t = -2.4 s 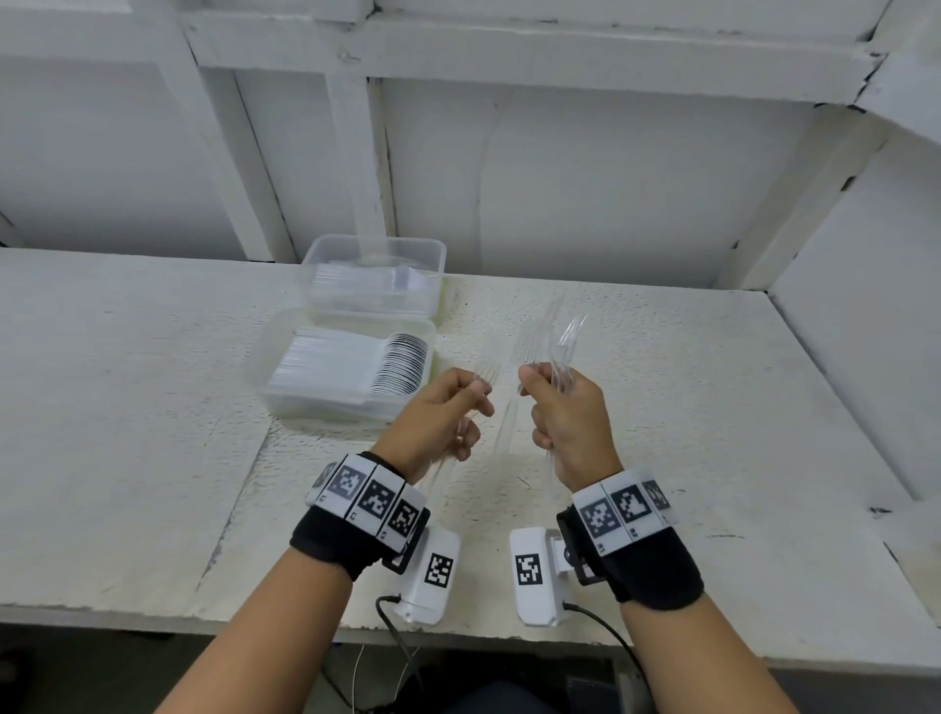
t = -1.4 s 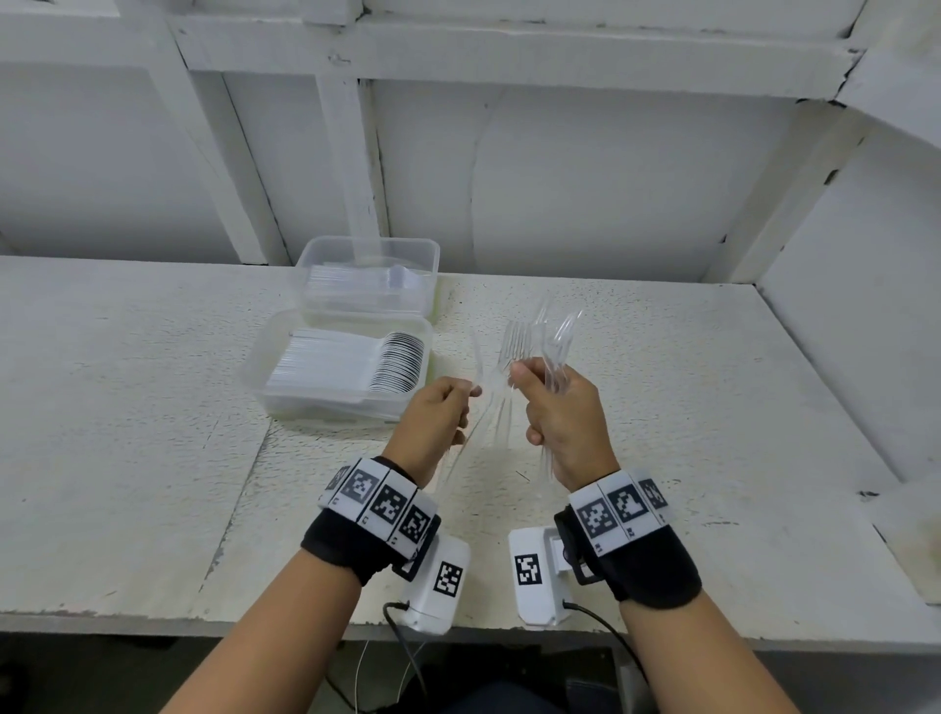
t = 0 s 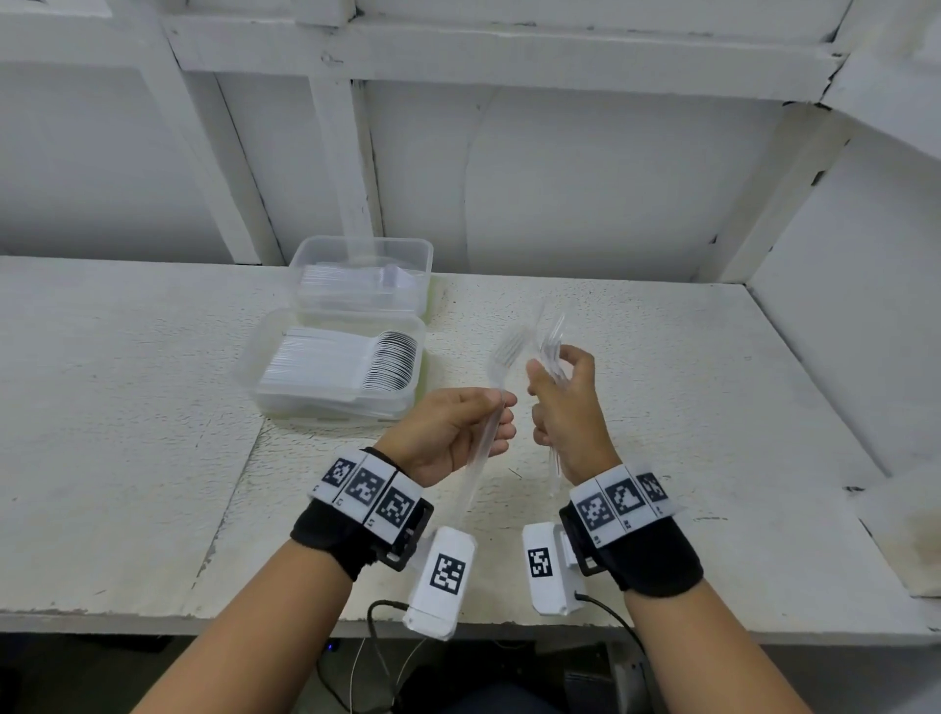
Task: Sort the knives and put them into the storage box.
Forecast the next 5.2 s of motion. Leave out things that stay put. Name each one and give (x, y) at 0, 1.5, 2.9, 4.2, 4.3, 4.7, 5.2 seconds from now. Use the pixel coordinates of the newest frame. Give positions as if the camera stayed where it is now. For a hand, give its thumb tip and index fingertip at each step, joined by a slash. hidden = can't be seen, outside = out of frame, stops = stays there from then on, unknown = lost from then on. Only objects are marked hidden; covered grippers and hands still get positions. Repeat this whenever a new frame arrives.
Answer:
bunch of clear plastic forks: (538, 386) (496, 382) (484, 377) (393, 255) (372, 238) (351, 249) (354, 263)
left hand: (501, 394)/(516, 401) (511, 388)/(509, 391) (480, 366)/(508, 377) (383, 269)/(372, 254) (355, 245)/(347, 223) (294, 246)/(296, 257) (296, 250)/(302, 258)
right hand: (530, 359)/(543, 348) (521, 358)/(502, 368) (490, 345)/(510, 320) (419, 252)/(406, 250) (410, 233)/(401, 231) (393, 235)/(377, 234) (385, 259)/(378, 258)

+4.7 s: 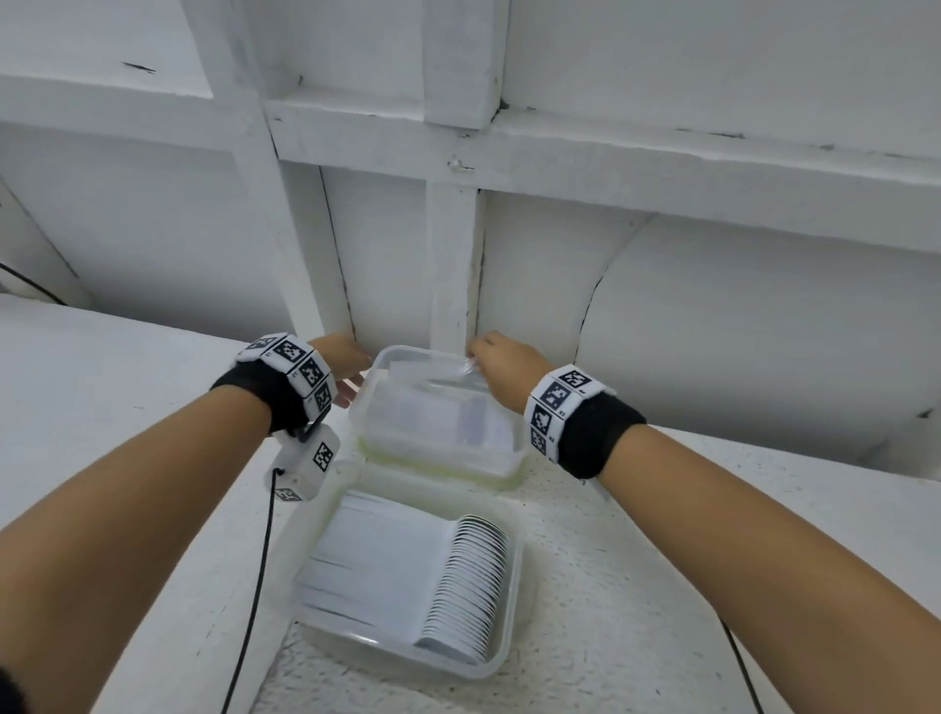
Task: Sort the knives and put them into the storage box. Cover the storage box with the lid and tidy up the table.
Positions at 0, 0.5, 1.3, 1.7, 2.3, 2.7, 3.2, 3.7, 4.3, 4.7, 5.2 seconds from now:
clear box of white spoons: (407, 577) (407, 577) (407, 577) (407, 577) (417, 572) (650, 662) outside stops
large green-rimmed clear lid: hidden hidden hidden hidden hidden (395, 582) (395, 582) (406, 586) (574, 697) outside outside
left hand: (370, 364)/(371, 376) (372, 369)/(378, 376) (375, 367)/(380, 378) (342, 384)/(346, 395) (324, 491)/(322, 499) (538, 584)/(535, 592) (580, 619)/(566, 602) (422, 658)/(446, 619) (532, 609)/(518, 503) (603, 665)/(594, 671) (624, 645)/(604, 626)
right hand: (493, 365)/(472, 357) (476, 389)/(466, 380) (474, 388)/(461, 394) (499, 382)/(489, 379) (517, 557)/(523, 526) (782, 632)/(779, 587) outside/(875, 674) outside/(664, 651) outside outside outside

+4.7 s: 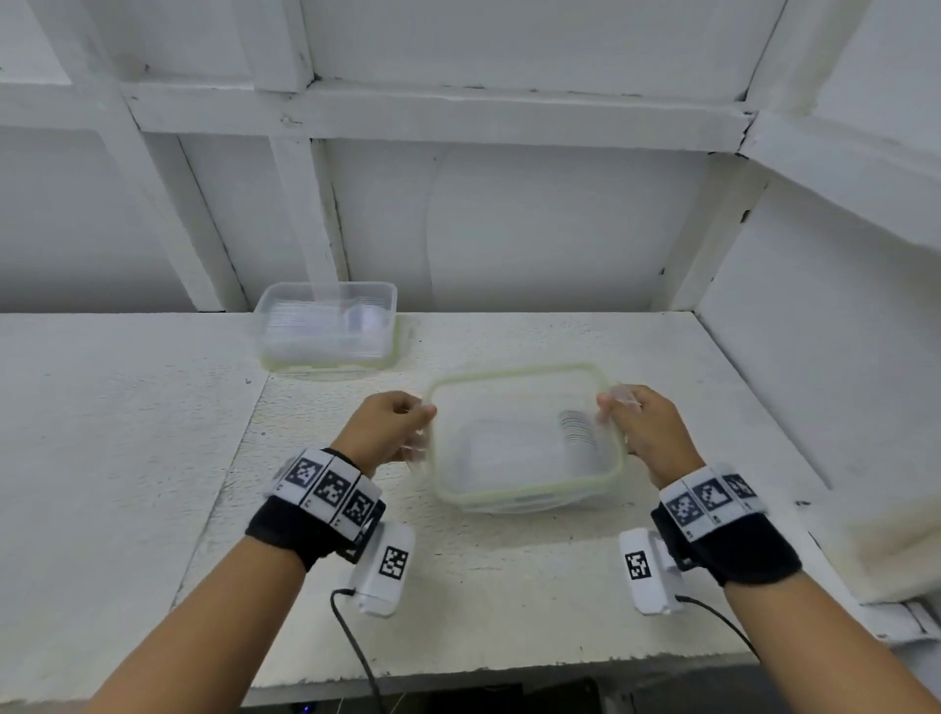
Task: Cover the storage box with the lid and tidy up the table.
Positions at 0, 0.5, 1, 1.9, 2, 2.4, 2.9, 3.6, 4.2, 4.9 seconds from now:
left hand: (433, 407)/(431, 417) (453, 406)/(446, 407) (455, 404)/(438, 429) (455, 406)/(443, 414) (455, 406)/(440, 399) (454, 405)/(450, 403) (455, 405)/(451, 404) (533, 515)/(520, 436) (523, 496)/(522, 434) (405, 372)/(409, 367)
right hand: (599, 392)/(600, 399) (618, 410)/(613, 415) (618, 406)/(621, 431) (615, 409)/(613, 422) (615, 411)/(610, 430) (615, 416)/(608, 422) (622, 416)/(630, 447) (550, 411)/(550, 378) (527, 419)/(536, 399) (507, 351)/(508, 339)

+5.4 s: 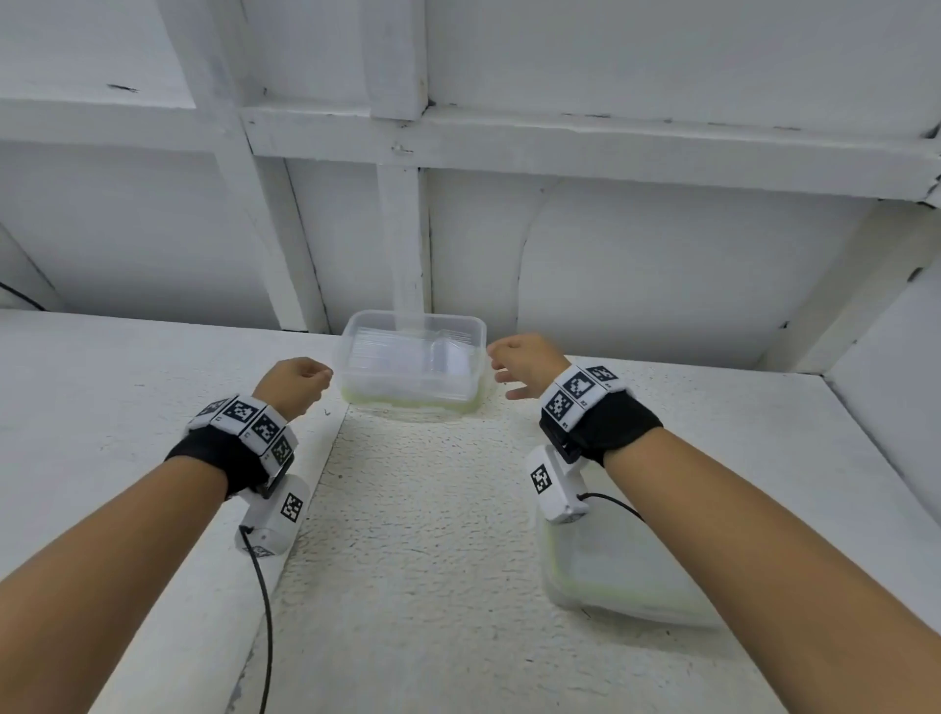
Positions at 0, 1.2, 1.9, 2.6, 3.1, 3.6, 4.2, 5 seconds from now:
clear box of transparent cutlery: (413, 361) (399, 456) (405, 470) stops
small green-rimmed clear lid: (415, 395) (415, 395) (415, 395) (412, 327) (400, 450) stops
left hand: (326, 372)/(327, 380) (306, 451)/(306, 449) (331, 348)/(330, 353) (315, 342)/(330, 332) (272, 464)/(306, 450) (332, 428)/(328, 434) (327, 423)/(327, 414) (320, 428)/(315, 446)
right hand: (490, 349)/(486, 353) (487, 436)/(494, 418) (484, 354)/(500, 358) (505, 333)/(487, 316) (522, 447)/(481, 448) (494, 437)/(502, 447) (493, 452)/(495, 442) (484, 440)/(500, 447)

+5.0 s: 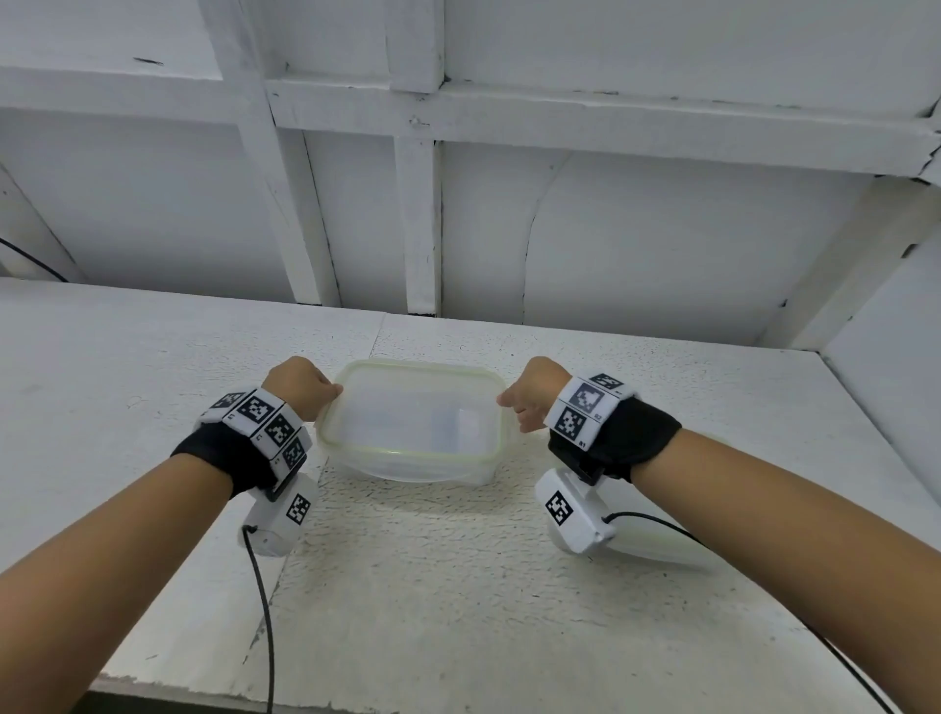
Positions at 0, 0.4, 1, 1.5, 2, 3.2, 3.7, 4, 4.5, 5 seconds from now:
clear box of white spoons: (640, 515) (640, 515) (640, 515) (640, 515) (640, 515) (640, 515) (640, 515) (640, 500) (464, 422) (415, 398)
clear box of transparent cutlery: (416, 428) (416, 428) (416, 428) (416, 428) (415, 430) (434, 323) stops
large green-rimmed clear lid: (644, 499) (644, 499) (644, 499) (644, 499) (644, 499) (644, 499) (644, 499) (643, 487) (464, 407) (414, 386)
small green-rimmed clear lid: (416, 411) (415, 412) (420, 415) (422, 416) (414, 418) (434, 312) stops
left hand: (338, 386)/(333, 404) (336, 387)/(338, 402) (404, 473)/(406, 391) (407, 465)/(408, 392) (326, 398)/(317, 420) (359, 290)/(351, 290) (548, 416)/(538, 417) (560, 453)/(554, 449) (385, 385)/(385, 392) (341, 361)/(338, 365)
right hand: (493, 399)/(508, 406) (494, 413)/(500, 406) (424, 381)/(433, 359) (424, 381)/(434, 370) (487, 398)/(506, 388) (494, 299)/(503, 299) (720, 430)/(712, 408) (724, 469)/(718, 449) (548, 394)/(544, 375) (488, 380)/(491, 360)

